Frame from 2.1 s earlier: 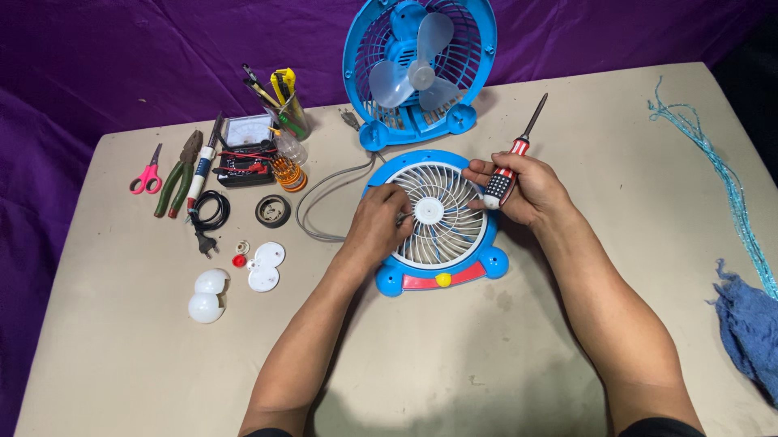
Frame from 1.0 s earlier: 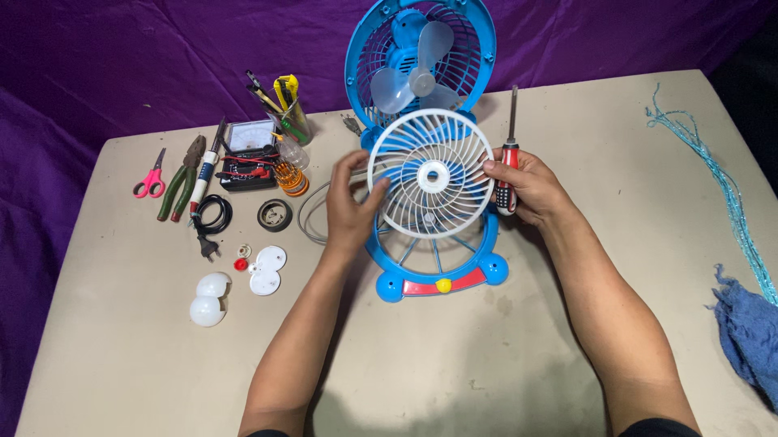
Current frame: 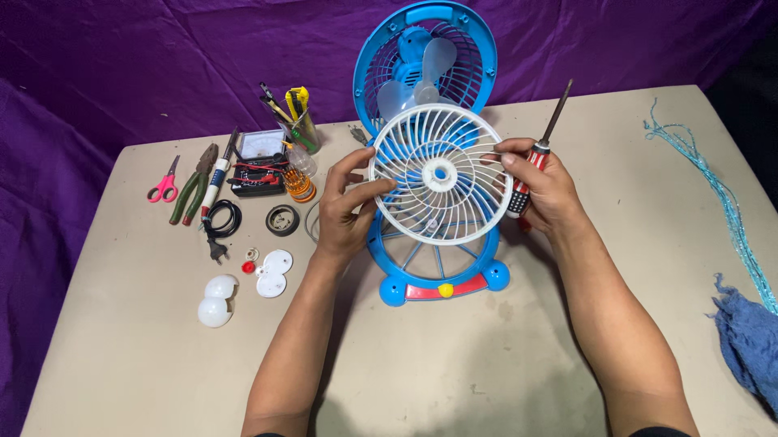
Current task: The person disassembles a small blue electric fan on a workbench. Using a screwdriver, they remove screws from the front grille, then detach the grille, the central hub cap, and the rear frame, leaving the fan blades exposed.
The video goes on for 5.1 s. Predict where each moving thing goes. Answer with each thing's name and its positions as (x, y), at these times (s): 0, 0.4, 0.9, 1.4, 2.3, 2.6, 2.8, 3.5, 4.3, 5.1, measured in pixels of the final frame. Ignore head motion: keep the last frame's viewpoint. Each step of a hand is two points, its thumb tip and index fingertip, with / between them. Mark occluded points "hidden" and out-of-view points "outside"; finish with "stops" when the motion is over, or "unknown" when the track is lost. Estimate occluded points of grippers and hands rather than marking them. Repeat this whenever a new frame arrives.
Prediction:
white round fan grille: (440, 175) (426, 180) (282, 237) (237, 338) (245, 321) (245, 321) (233, 330) stops
stars-and-stripes handled screwdriver: (536, 155) (532, 161) (361, 196) (258, 269) (269, 267) (270, 268) (266, 273) (363, 207) (503, 169) (481, 177)
left hand: (383, 196)/(393, 183) (354, 199)/(362, 180) (197, 274)/(207, 247) (163, 348)/(175, 350) (184, 295)/(199, 285) (185, 300)/(193, 294) (179, 305)/(189, 300) (250, 236)/(250, 224) (451, 218)/(453, 206) (426, 232)/(433, 210)
right hand: (510, 154)/(500, 149) (507, 157)/(484, 143) (335, 212)/(331, 202) (253, 292)/(254, 292) (259, 287)/(261, 287) (259, 290)/(263, 288) (260, 295)/(259, 295) (347, 224)/(347, 223) (503, 190)/(503, 167) (476, 162)/(489, 136)

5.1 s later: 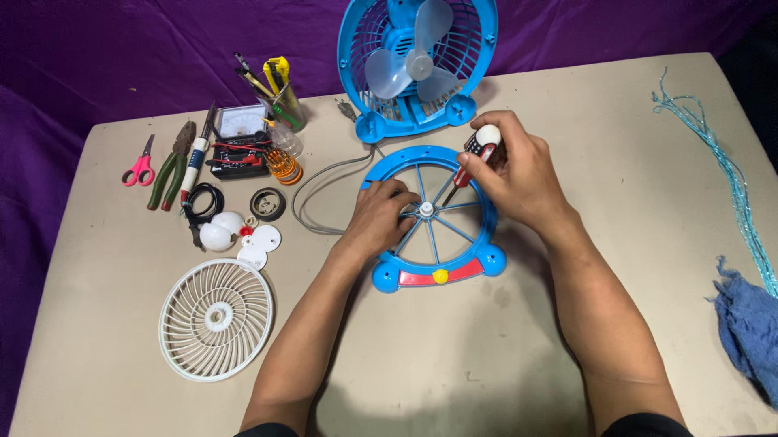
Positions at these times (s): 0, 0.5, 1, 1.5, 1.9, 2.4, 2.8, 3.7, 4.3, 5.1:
blue spoked fan front frame: (427, 214) (427, 213) (430, 182) (411, 170) (397, 182) (373, 177) (355, 165) (340, 164) (348, 167) (362, 174)
stars-and-stripes handled screwdriver: (467, 170) (455, 190) (465, 182) (454, 189) (440, 199) (498, 193) (458, 166) (424, 192) (427, 196) (434, 209)
left hand: (412, 224)/(419, 201) (409, 221)/(416, 200) (368, 168)/(353, 138) (315, 148)/(390, 139) (387, 195)/(406, 153) (353, 166)/(386, 157) (346, 160)/(347, 134) (323, 160)/(326, 120) (344, 167)/(350, 128) (370, 183)/(387, 155)
right hand: (461, 154)/(475, 125) (438, 205)/(444, 191) (440, 185)/(452, 177) (426, 186)/(428, 172) (413, 197)/(410, 182) (501, 137)/(504, 145) (504, 154)/(513, 151) (451, 202)/(439, 180) (452, 215)/(441, 189) (458, 217)/(446, 209)

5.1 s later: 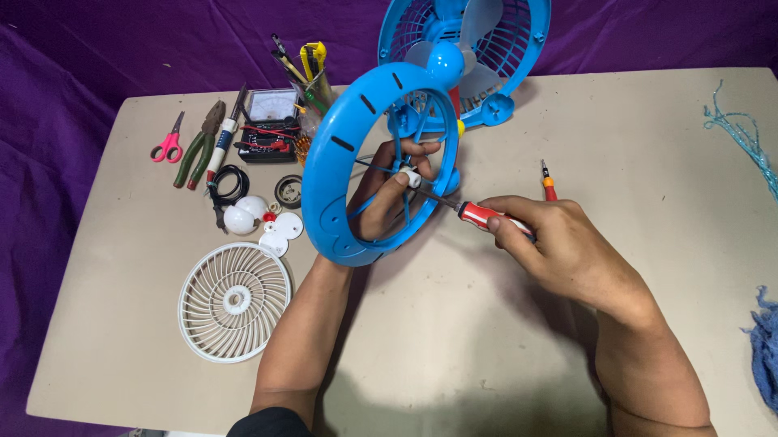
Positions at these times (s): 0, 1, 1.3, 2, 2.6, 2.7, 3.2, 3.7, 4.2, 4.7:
blue spoked fan front frame: (391, 169) (384, 168) (382, 167) (407, 181) (444, 142) (438, 139) (424, 154) (423, 157) (396, 143) (391, 138)
stars-and-stripes handled screwdriver: (472, 212) (456, 213) (452, 214) (548, 162) (587, 145) (579, 145) (557, 151) (550, 149) (498, 180) (462, 200)
left hand: (408, 181)/(428, 152) (401, 174)/(407, 162) (396, 172)/(403, 153) (407, 182)/(434, 136) (330, 159)/(334, 154) (395, 170)/(389, 163) (410, 159)/(399, 120) (406, 156)/(423, 152) (377, 146)/(396, 141) (386, 152)/(391, 138)
right hand: (497, 223)/(483, 214) (472, 234)/(466, 206) (483, 239)/(456, 209) (507, 166)/(509, 148) (540, 139)/(550, 118) (534, 139)/(546, 120) (516, 144)/(521, 125) (515, 146)/(518, 127) (494, 209)/(496, 156) (472, 222)/(465, 182)

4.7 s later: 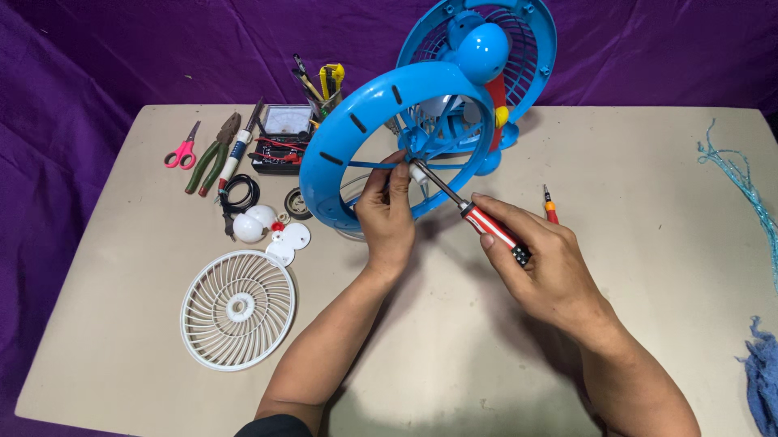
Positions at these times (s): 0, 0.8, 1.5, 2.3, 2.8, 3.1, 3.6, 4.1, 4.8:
stars-and-stripes handled screwdriver: (475, 216) (482, 221) (466, 221) (467, 221) (458, 223) (456, 226) (462, 221) (463, 224) (467, 227)
right hand: (485, 238)/(478, 199) (501, 241)/(489, 207) (476, 240)/(469, 204) (471, 238)/(456, 204) (460, 236)/(455, 201) (459, 238)/(452, 204) (460, 238)/(451, 204) (466, 239)/(453, 205) (484, 244)/(457, 223)

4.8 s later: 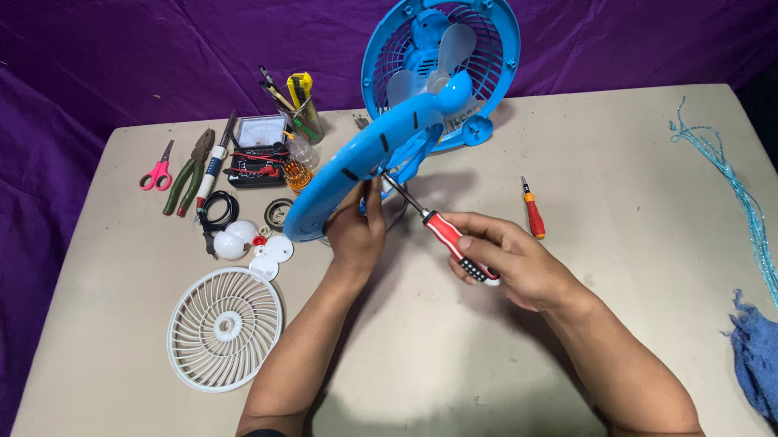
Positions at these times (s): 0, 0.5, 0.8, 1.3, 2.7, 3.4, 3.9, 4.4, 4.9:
blue spoked fan front frame: (371, 165) (370, 163) (372, 166) (372, 169) (378, 168) (377, 173) (376, 169) (378, 168) (355, 152)
left hand: (377, 180)/(375, 169) (377, 181)/(376, 162) (377, 183)/(377, 166) (379, 184)/(377, 169) (383, 184)/(383, 169) (384, 188)/(384, 171) (383, 185)/(383, 169) (380, 182)/(381, 167) (336, 159)/(348, 155)
right hand: (457, 243)/(432, 223) (451, 238)/(428, 210) (444, 240)/(422, 216) (445, 239)/(429, 210) (438, 239)/(420, 211) (433, 243)/(420, 210) (440, 246)/(420, 209) (447, 242)/(426, 207) (455, 249)/(447, 206)

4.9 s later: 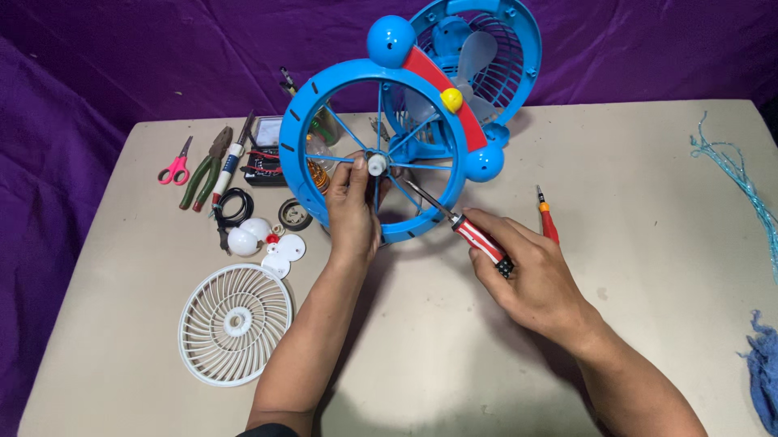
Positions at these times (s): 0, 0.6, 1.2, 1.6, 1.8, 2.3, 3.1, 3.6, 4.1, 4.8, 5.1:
blue spoked fan front frame: (377, 155) (386, 160) (389, 161) (413, 170) (444, 220) (433, 216) (422, 173) (379, 167) (375, 173) (391, 190) (399, 163)
stars-and-stripes handled screwdriver: (466, 228) (494, 214) (547, 188) (583, 172) (575, 164) (561, 170) (531, 179) (503, 205) (494, 220) (509, 204) (535, 200)
left hand: (358, 161)/(370, 157) (369, 166)/(383, 161) (377, 170)/(390, 165) (405, 188)/(403, 174) (441, 228)/(440, 216) (433, 216)/(417, 223) (408, 188)/(412, 176) (365, 177)/(371, 170) (370, 179)/(372, 180) (388, 184)/(385, 190) (376, 181)/(361, 157)
right hand: (474, 254)/(468, 211) (502, 240)/(500, 193) (536, 213)/(542, 177) (573, 168)/(565, 170) (582, 151)/(561, 178) (535, 191)/(538, 178) (515, 175)/(510, 196) (496, 209)/(510, 201) (486, 215)/(501, 205) (487, 205)/(485, 205) (498, 198)/(491, 195)

